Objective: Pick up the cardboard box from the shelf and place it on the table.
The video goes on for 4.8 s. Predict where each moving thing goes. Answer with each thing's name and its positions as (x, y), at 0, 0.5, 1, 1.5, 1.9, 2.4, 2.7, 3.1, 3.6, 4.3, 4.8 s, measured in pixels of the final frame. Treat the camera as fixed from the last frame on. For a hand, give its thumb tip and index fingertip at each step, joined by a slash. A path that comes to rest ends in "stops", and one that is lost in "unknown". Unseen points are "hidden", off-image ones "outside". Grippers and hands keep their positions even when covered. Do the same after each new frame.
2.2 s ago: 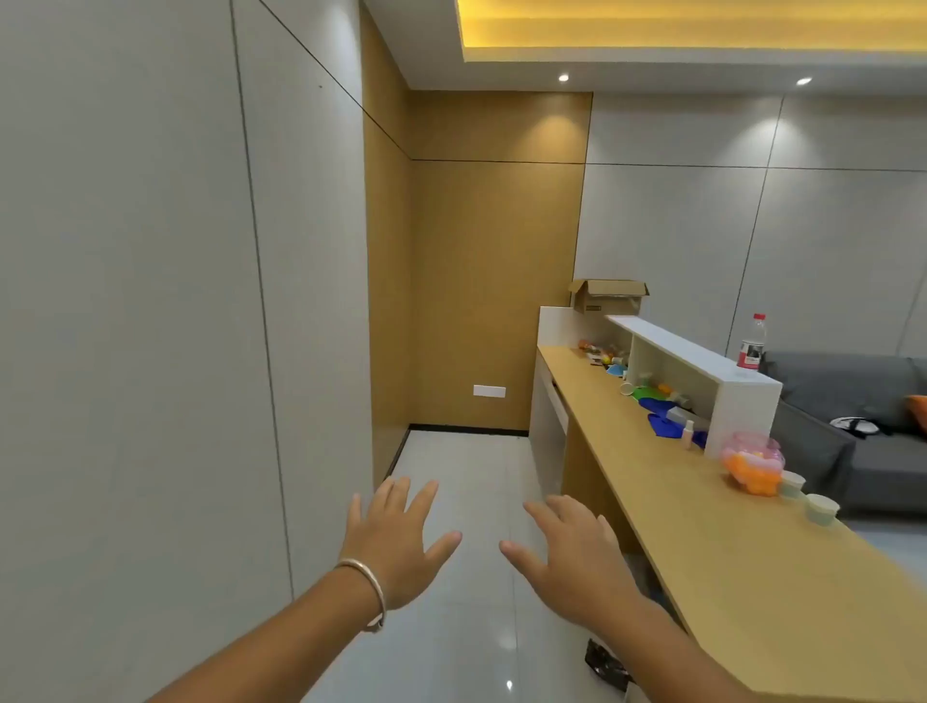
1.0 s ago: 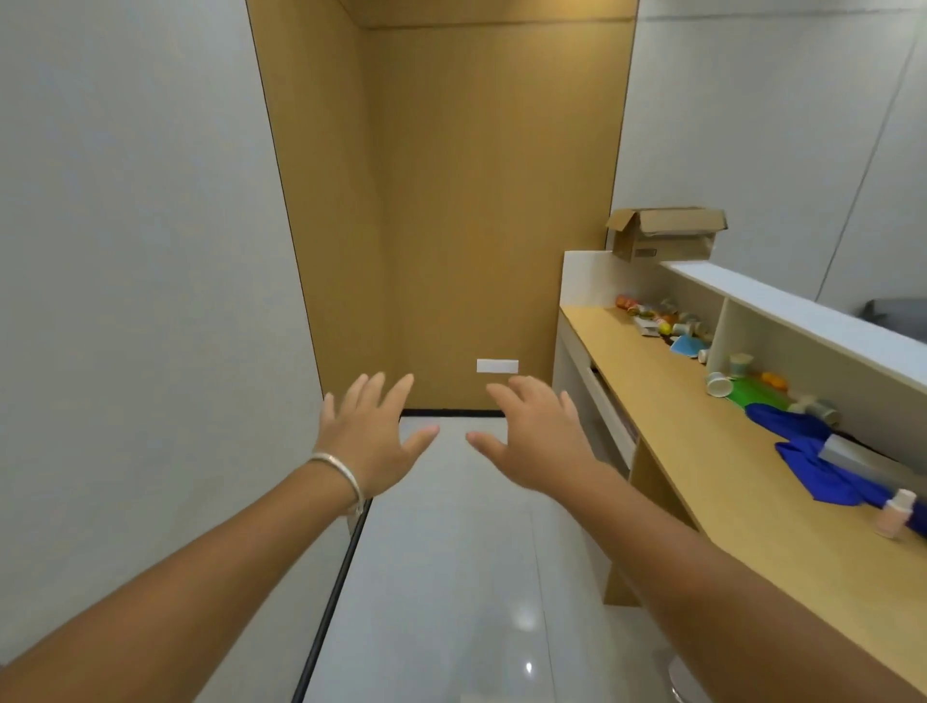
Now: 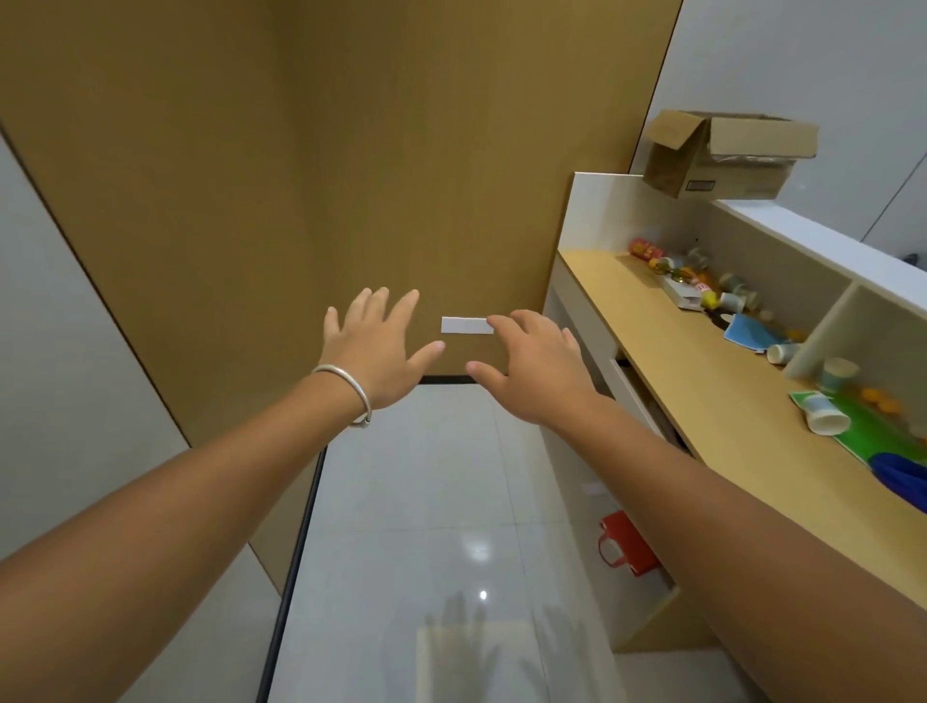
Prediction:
open cardboard box: (727, 155) (727, 155) (727, 155) (727, 155) (727, 155) (727, 155) (711, 165) (712, 170) (719, 191) (683, 298) (720, 362)
left hand: (437, 339)/(410, 288) (482, 240)/(461, 210) (501, 209)/(486, 189) (518, 176)/(513, 160) (563, 174)/(563, 158) (628, 151)/(630, 128) (642, 142)/(643, 119) (644, 131)/(648, 109) (642, 146)/(650, 140) (612, 242)/(622, 241) (635, 294)/(651, 296)
right hand: (470, 358)/(491, 313) (508, 241)/(519, 216) (523, 210)/(532, 192) (533, 184)/(545, 172) (588, 179)/(605, 169) (672, 132)/(692, 114) (677, 127)/(694, 117) (679, 135)/(683, 130) (664, 157)/(671, 149) (619, 250)/(632, 261) (650, 341)/(660, 337)

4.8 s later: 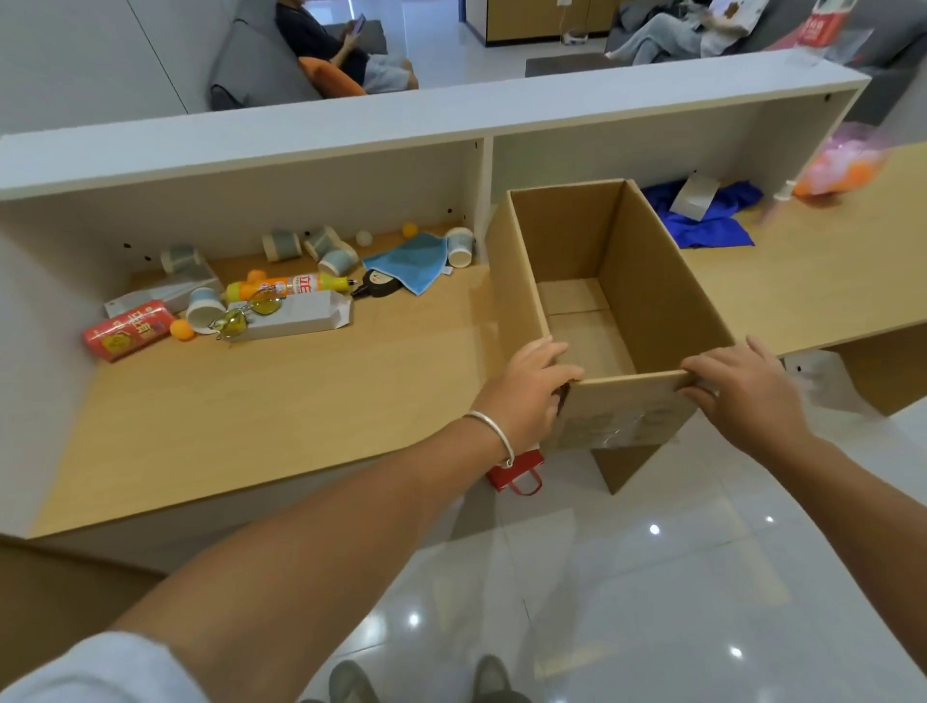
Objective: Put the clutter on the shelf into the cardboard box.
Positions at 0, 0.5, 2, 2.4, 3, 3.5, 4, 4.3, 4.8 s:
red drink can: (129, 330) (129, 330) (155, 328) (176, 268) (474, 123) (585, 198) (565, 271) stops
yellow-lens sunglasses: (248, 313) (248, 313) (247, 336) (272, 299) (527, 164) (589, 254) (585, 340) stops
orange ping-pong ball: (183, 329) (183, 329) (183, 329) (183, 329) (183, 329) (183, 329) (183, 329) (183, 329) (288, 465)
left hand: (555, 393)/(580, 368) (320, 387)/(309, 343) (145, 350)/(134, 326) (184, 295)/(162, 259) (479, 162)/(467, 119) (574, 218)/(572, 179) (352, 246)/(343, 223) (177, 346)/(147, 328) (256, 467)/(274, 444)
right hand: (691, 397)/(692, 380) (426, 346)/(420, 304) (254, 318)/(252, 317) (278, 289)/(278, 279) (548, 160)/(545, 149) (604, 243)/(607, 238) (559, 226)/(568, 214) (372, 207)/(372, 197) (286, 326)/(287, 319)

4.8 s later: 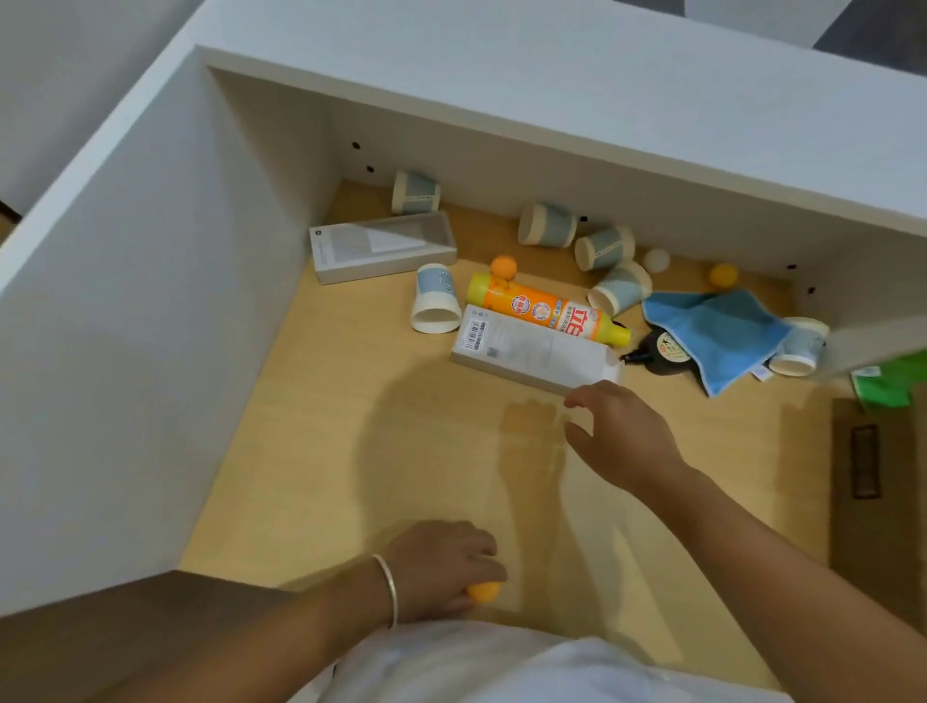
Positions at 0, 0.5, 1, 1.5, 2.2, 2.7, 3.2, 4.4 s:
orange ping-pong ball: (484, 587) (439, 396) (442, 346) (449, 350) (589, 339) outside outside outside
orange ping-pong ball: (503, 267) (503, 267) (503, 267) (505, 274) (659, 311) outside outside outside
left hand: (466, 613)/(494, 586) (436, 403)/(439, 376) (442, 342)/(438, 311) (453, 351)/(447, 323) (597, 355)/(592, 322) outside outside (453, 329)/(436, 273)
right hand: (567, 422)/(564, 400) (517, 343)/(519, 303) (512, 270)/(492, 249) (521, 279)/(499, 259) (661, 336)/(660, 299) outside outside (510, 382)/(514, 321)

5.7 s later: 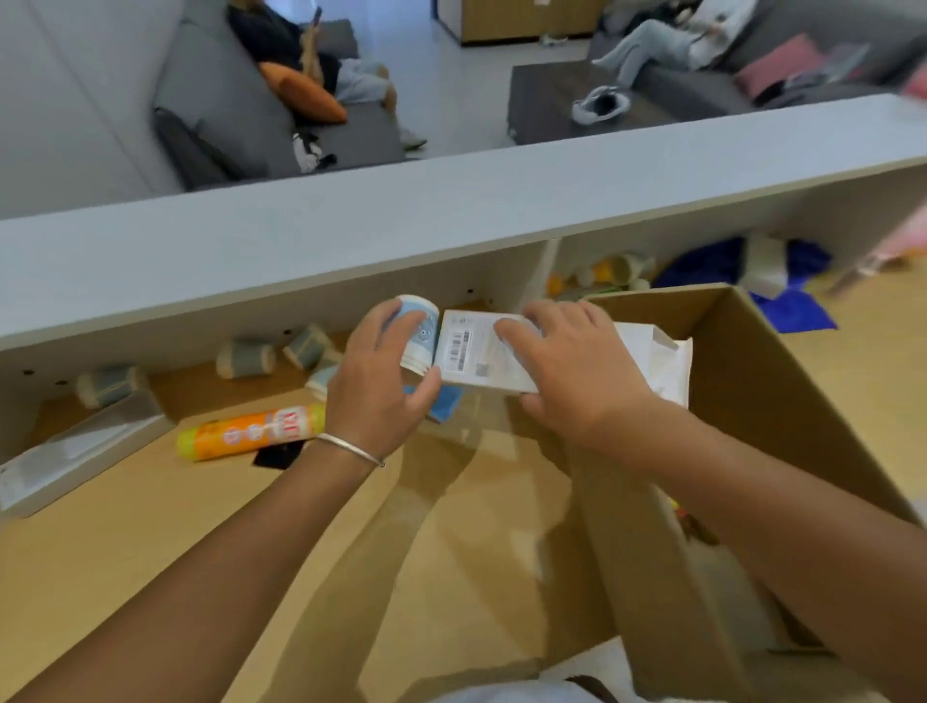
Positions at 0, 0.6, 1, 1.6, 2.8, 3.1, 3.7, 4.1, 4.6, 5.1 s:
blue and white paper cup: (414, 333) (658, 373) hidden hidden hidden hidden (637, 456) (637, 456) hidden hidden
white carton with barcode: (550, 355) (730, 421) (673, 388) stops
translucent plastic case: (80, 451) (80, 451) (80, 451) (80, 451) (160, 442) (302, 361) (685, 294) (683, 425) hidden hidden
orange and yellow detergent bottle: (253, 431) (253, 431) (253, 431) (253, 431) (308, 448) (420, 417) (815, 444) (783, 503) (773, 545) (773, 545)
left hand: (432, 370)/(417, 322) (699, 353)/(683, 289) (466, 394)/(444, 348) (123, 510)/(90, 470) (144, 497)/(105, 451) (283, 424)/(247, 364) (674, 336)/(639, 274) (703, 363)/(678, 325) (448, 400)/(436, 365) (146, 516)/(126, 479)
right hand: (516, 393)/(497, 320) (753, 394)/(775, 337) (565, 367)/(566, 314) (273, 458)/(257, 407) (319, 460)/(268, 416) (429, 431)/(390, 376) (781, 431)/(798, 363) (756, 470)/(774, 430) (596, 396)/(603, 348) (296, 474)/(290, 418)

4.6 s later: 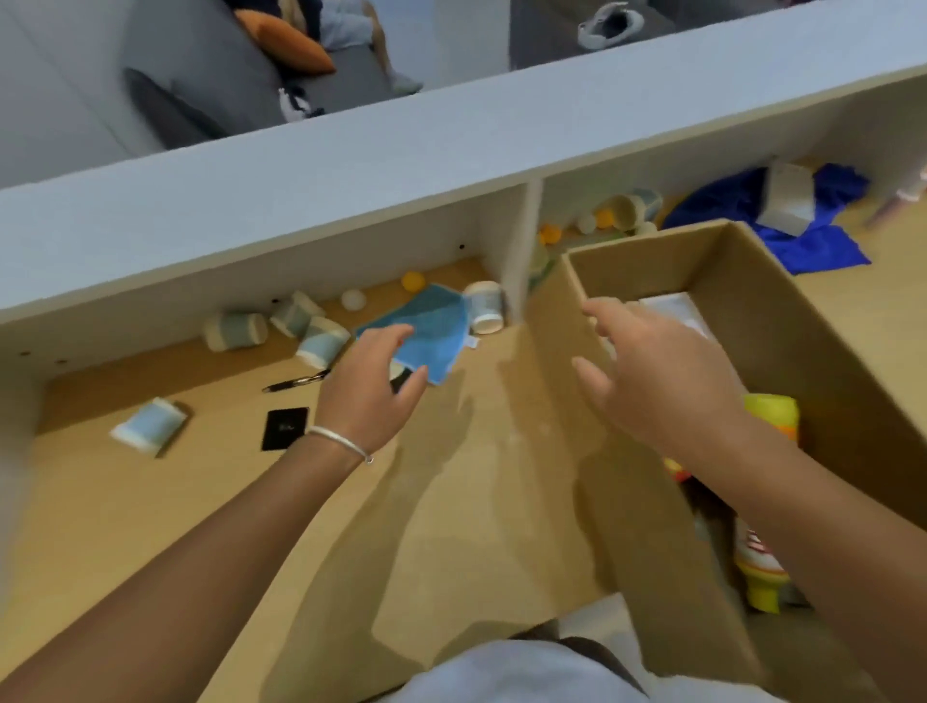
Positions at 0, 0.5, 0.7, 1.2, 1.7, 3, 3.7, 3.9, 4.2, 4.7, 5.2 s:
blue and white paper cup: (149, 425) (149, 425) (149, 425) (176, 421) (219, 424) (635, 329) (634, 311) stops
small black square card: (285, 428) (285, 428) (285, 428) (275, 430) (299, 459) (698, 396) hidden hidden hidden hidden hidden
left hand: (423, 365)/(409, 329) (137, 492)/(114, 457) (117, 490)/(89, 451) (163, 454)/(148, 409) (208, 445)/(205, 400) (659, 311)/(646, 226) (291, 389)/(265, 339) (260, 407)/(231, 359) (245, 419)/(216, 372) (253, 417)/(226, 369) (273, 396)/(256, 354)
right hand: (573, 355)/(582, 301) (276, 447)/(267, 391) (250, 461)/(244, 408) (267, 444)/(266, 410) (295, 457)/(293, 428) (729, 347)/(764, 272) (373, 365)/(370, 307) (348, 381)/(344, 324) (342, 393)/(333, 334) (350, 398)/(343, 341) (367, 382)/(355, 332)

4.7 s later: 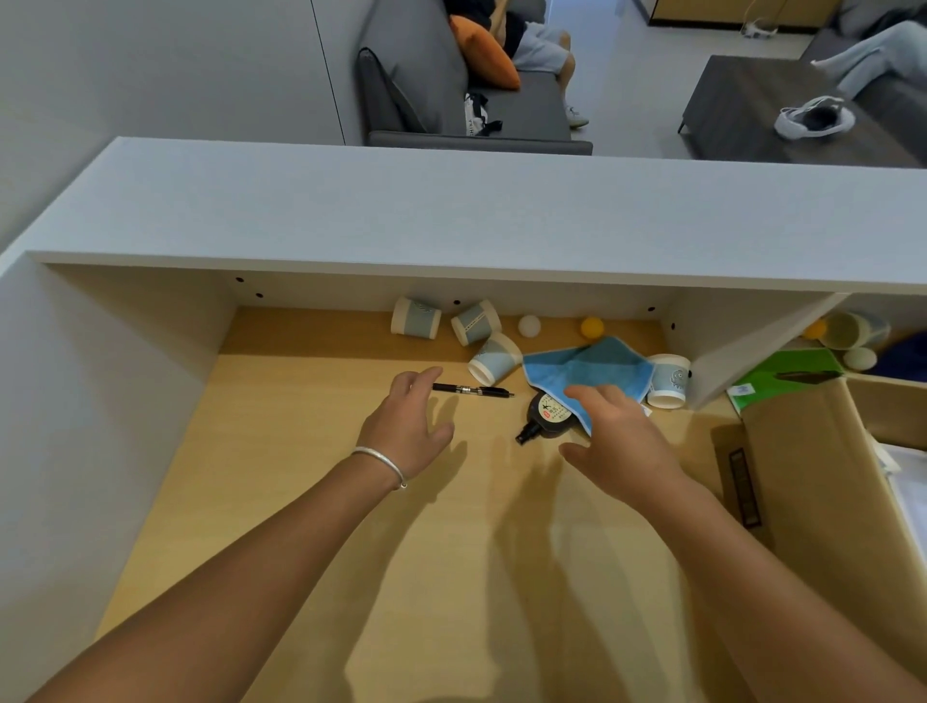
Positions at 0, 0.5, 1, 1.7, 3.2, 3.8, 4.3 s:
black pen: (471, 390) (471, 390) (482, 391) (479, 392) outside hidden hidden
round black ink bottle: (549, 415) (549, 415) (546, 415) (539, 413) outside outside hidden
light blue cloth: (588, 374) (588, 374) (588, 374) (592, 374) outside outside outside
left hand: (449, 421)/(435, 365) (455, 401)/(448, 355) (466, 416)/(465, 380) (452, 399)/(459, 394) (926, 414)/outside outside (559, 402)/(559, 372)
right hand: (560, 443)/(567, 383) (556, 424)/(556, 369) (567, 435)/(552, 387) (536, 426)/(543, 373) outside outside (664, 438)/(686, 366)

